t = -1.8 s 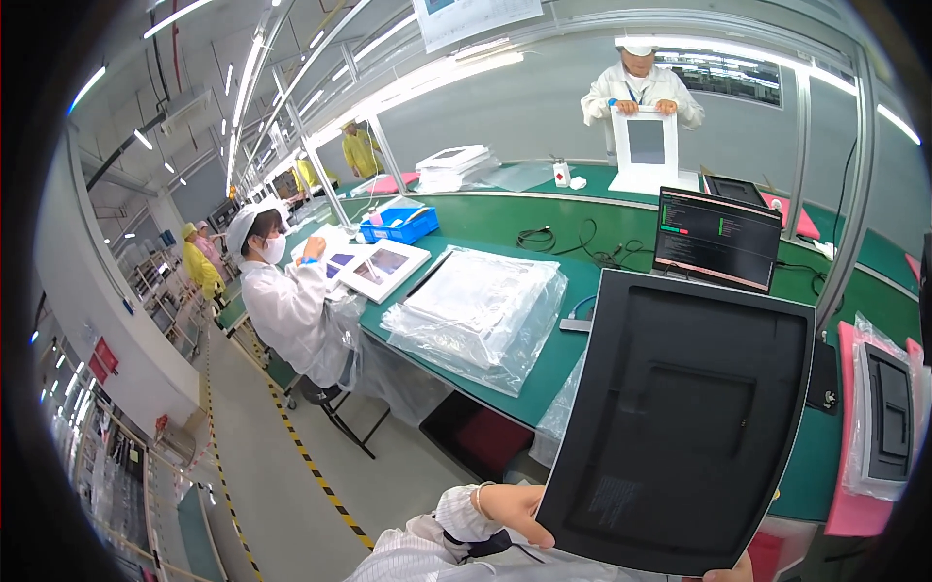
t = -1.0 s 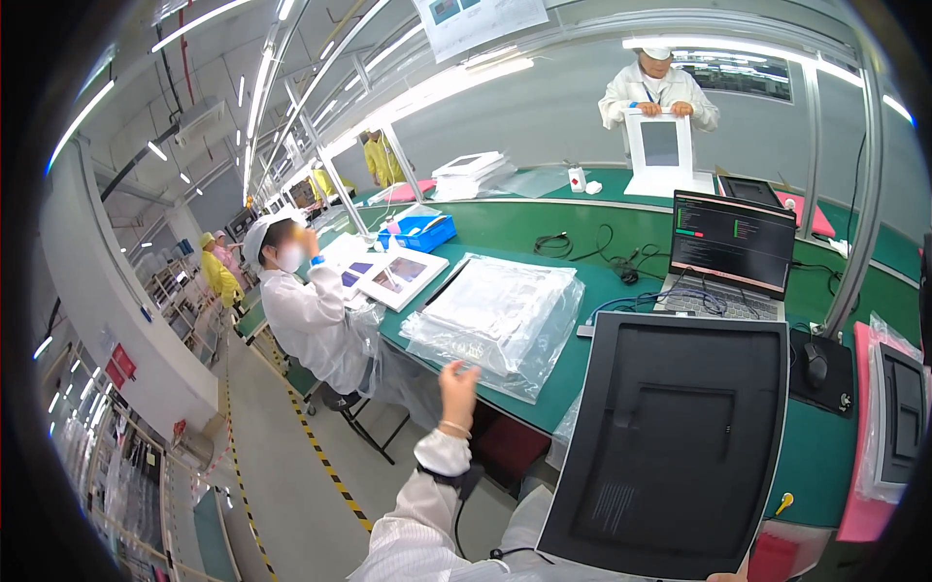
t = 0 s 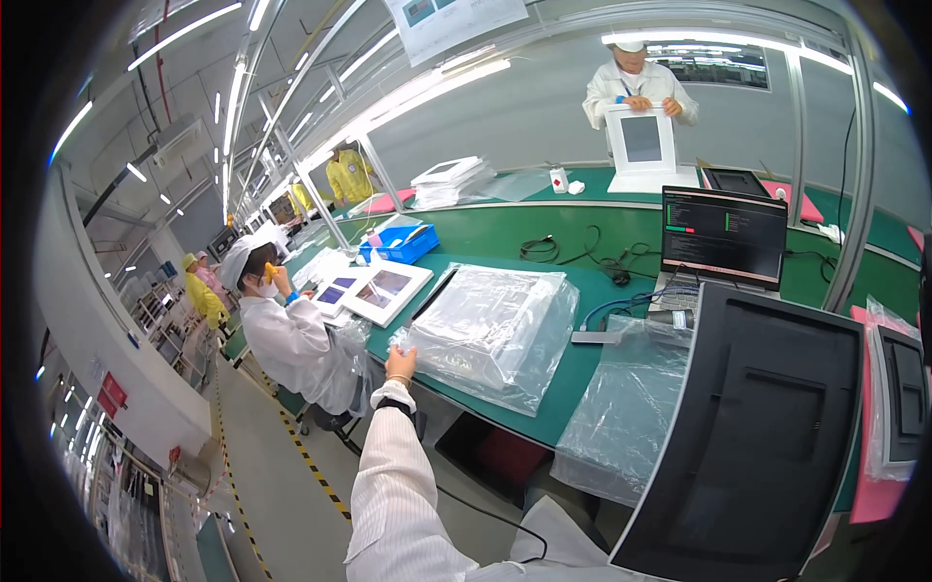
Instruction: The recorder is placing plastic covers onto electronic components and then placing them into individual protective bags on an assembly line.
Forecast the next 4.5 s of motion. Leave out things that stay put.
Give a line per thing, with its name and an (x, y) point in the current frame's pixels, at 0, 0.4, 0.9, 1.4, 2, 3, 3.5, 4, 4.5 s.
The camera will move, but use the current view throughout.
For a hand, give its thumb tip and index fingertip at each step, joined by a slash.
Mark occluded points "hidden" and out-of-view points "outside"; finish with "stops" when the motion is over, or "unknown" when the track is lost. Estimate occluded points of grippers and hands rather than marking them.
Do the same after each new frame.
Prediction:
white display housing with black back cover: (754, 436) (782, 425) (753, 425) (750, 437) (755, 418) (685, 477) (664, 495) (608, 492) (560, 512)
left hand: (416, 347)/(395, 341) (397, 324)/(394, 330) (436, 319)/(420, 306) (446, 309)/(434, 296) (613, 577)/(676, 539) (560, 455)/(595, 452) (574, 429)/(597, 436) (567, 393)/(584, 391) (550, 365)/(559, 370)
right hand: (747, 554)/(737, 533) (754, 540)/(743, 518) (761, 543)/(752, 514) (779, 575)/(772, 534) (746, 560)/(737, 537) (802, 505)/(772, 502) (733, 541)/(711, 541) outside/(693, 581) outside

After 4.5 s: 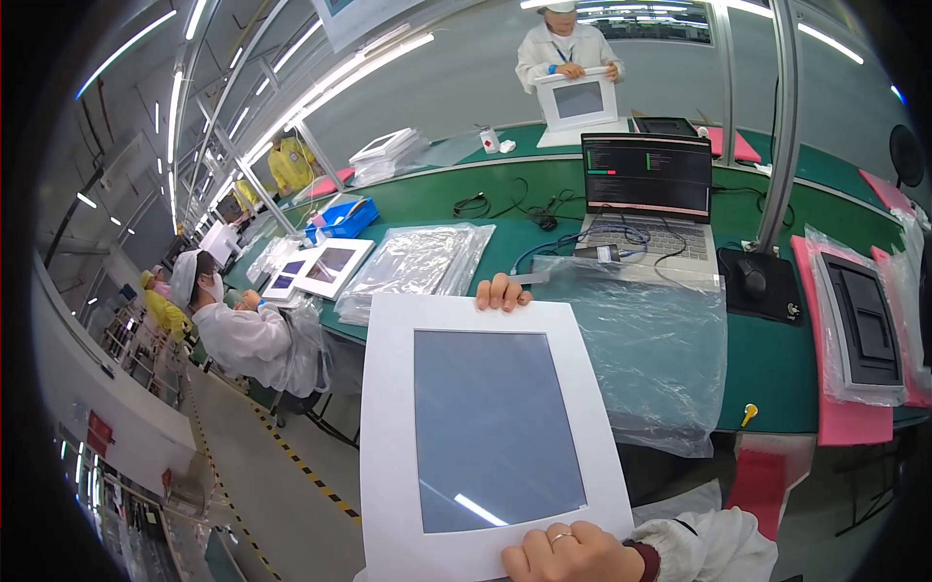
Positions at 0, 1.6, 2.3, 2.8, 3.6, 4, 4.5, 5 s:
white display housing with black back cover: (491, 429) (615, 371) (629, 360) (619, 356) (616, 358) (614, 355) (612, 357) (620, 360)
left hand: (476, 303)/(484, 305) (642, 274)/(630, 281) (592, 327)/(607, 332) (535, 443)/(539, 440) (579, 441)/(590, 447) (578, 476)/(572, 473) (583, 443)/(585, 429) (591, 439)/(591, 430)
right hand: (524, 556)/(543, 558) (586, 444)/(565, 457) (601, 430)/(587, 441) (608, 478)/(616, 480) (593, 441)/(612, 433) (592, 442)/(611, 432) (630, 409)/(638, 395) (650, 357)/(642, 314)

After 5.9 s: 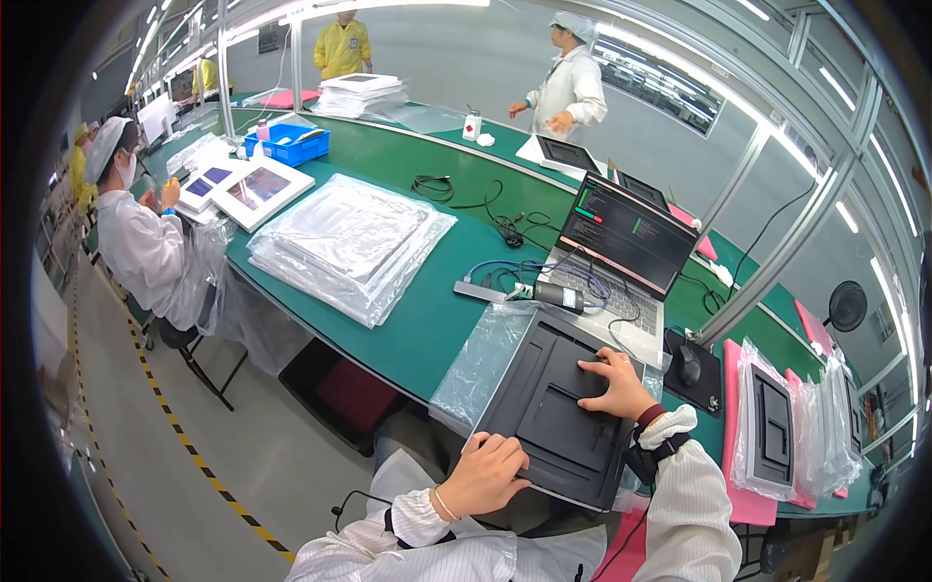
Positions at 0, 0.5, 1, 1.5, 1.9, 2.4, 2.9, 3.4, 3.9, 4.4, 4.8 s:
small test cable with connector: (517, 291) (517, 291) (517, 291) (517, 291) (518, 293) (521, 292) (523, 293) (535, 296) stops
left hand: (525, 483)/(521, 470) (528, 484)/(521, 469) (541, 488)/(528, 473) (496, 422)/(501, 404) (513, 296)/(510, 295) (517, 296)/(519, 302) (524, 303)/(537, 291) (516, 353)/(521, 343) (519, 357)/(525, 346) stops
right hand: (583, 405)/(582, 366) (584, 404)/(582, 366) (588, 408)/(587, 368) (593, 414)/(596, 375) (605, 484)/(594, 440) (564, 397)/(547, 372) (544, 315)/(530, 307) (553, 322)/(547, 318) (557, 325)/(551, 321) stops

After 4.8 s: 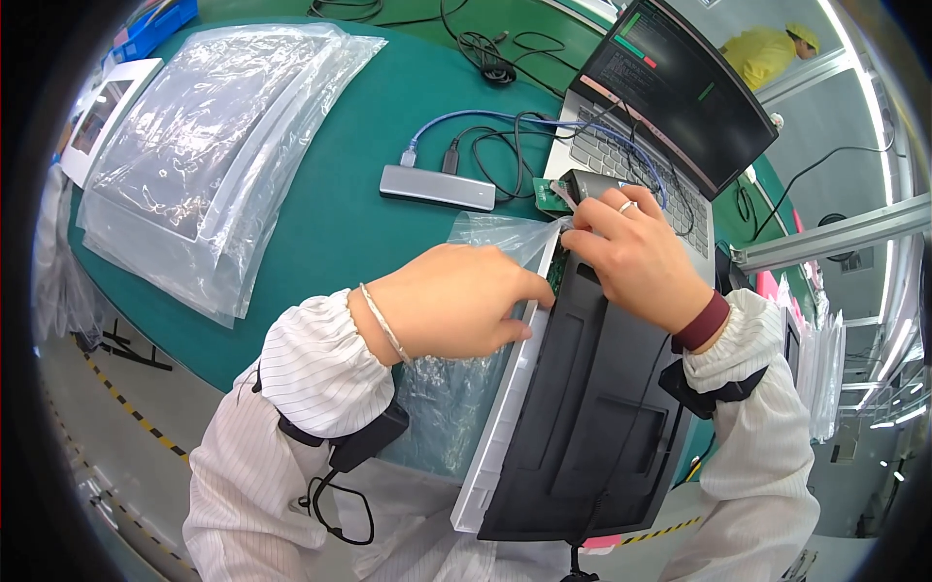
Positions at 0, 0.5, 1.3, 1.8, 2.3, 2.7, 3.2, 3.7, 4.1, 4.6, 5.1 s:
small test cable with connector: (565, 198) (568, 199) (566, 200) (566, 200) (579, 223) stops
black computer mouse: hidden hidden hidden hidden hidden (740, 299) (724, 295) (723, 293) (722, 290) (725, 293) (744, 295)
left hand: (517, 331)/(538, 305) (518, 332)/(539, 306) (518, 331)/(541, 304) (518, 331)/(537, 305) (536, 281)/(554, 247) (534, 279)/(553, 253) (522, 272)/(542, 248) (525, 288)/(509, 262) (519, 290)/(488, 282) (503, 276)/(479, 273) (507, 276)/(483, 274)
right hand: (603, 253)/(580, 245) (599, 254)/(581, 249) (594, 260)/(586, 251) (586, 260)/(570, 246) (698, 304)/(697, 287) (741, 293)/(750, 286) (714, 296)/(729, 282) unknown

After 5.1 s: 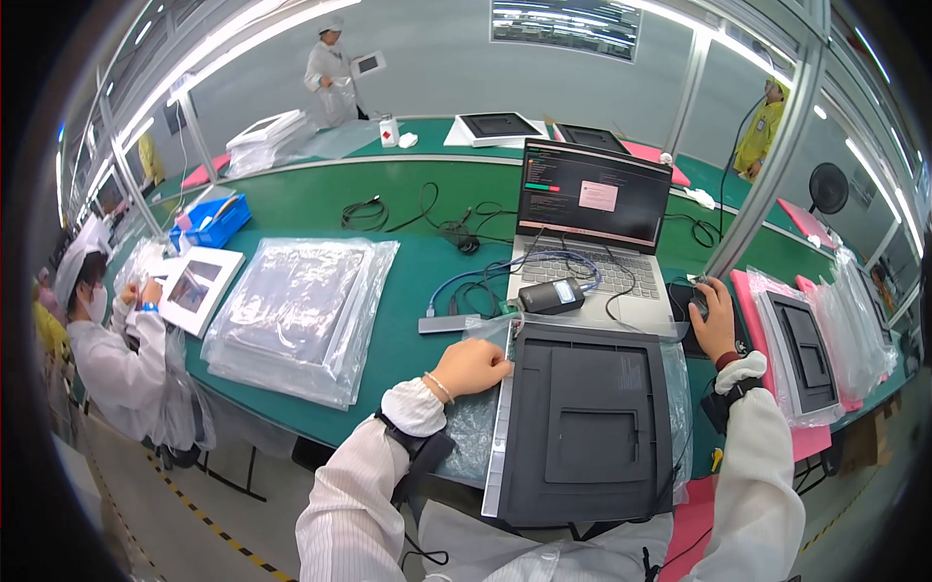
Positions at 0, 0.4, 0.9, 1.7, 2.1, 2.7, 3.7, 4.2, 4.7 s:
left hand: (505, 364)/(492, 369) (513, 366)/(498, 367) (512, 368)/(500, 368) (512, 370)/(496, 361) (512, 374)/(500, 366) (510, 372)/(498, 369) (473, 316)/(478, 317) (466, 316)/(472, 320) (466, 319)/(471, 322)
right hand: (694, 306)/(702, 286) (547, 343)/(534, 329) (530, 349)/(520, 342) (527, 356)/(514, 344) (524, 356)/(508, 344) (521, 358)/(510, 347) (674, 316)/(672, 301) (692, 324)/(701, 307) (690, 325)/(699, 306)

